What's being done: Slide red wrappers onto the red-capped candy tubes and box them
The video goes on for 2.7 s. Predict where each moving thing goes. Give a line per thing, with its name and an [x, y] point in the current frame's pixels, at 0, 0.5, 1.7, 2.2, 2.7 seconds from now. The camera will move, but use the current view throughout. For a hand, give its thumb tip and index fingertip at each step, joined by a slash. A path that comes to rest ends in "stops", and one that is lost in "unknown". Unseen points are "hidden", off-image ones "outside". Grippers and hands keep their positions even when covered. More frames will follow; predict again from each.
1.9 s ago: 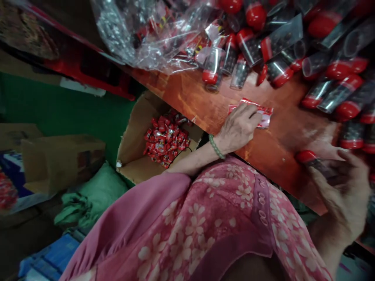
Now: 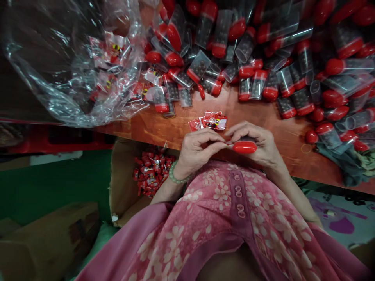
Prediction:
clear candy tube with red cap: [245, 145] [246, 146] [243, 146] [237, 145] [237, 144]
left hand: [228, 144]/[225, 145] [233, 153]/[226, 157] [233, 151]/[227, 150] [234, 157]/[232, 151] [235, 153]/[233, 153]
right hand: [227, 148]/[233, 147] [229, 151]/[235, 146] [243, 152]/[239, 148] [237, 153]/[233, 151] [235, 158]/[236, 148]

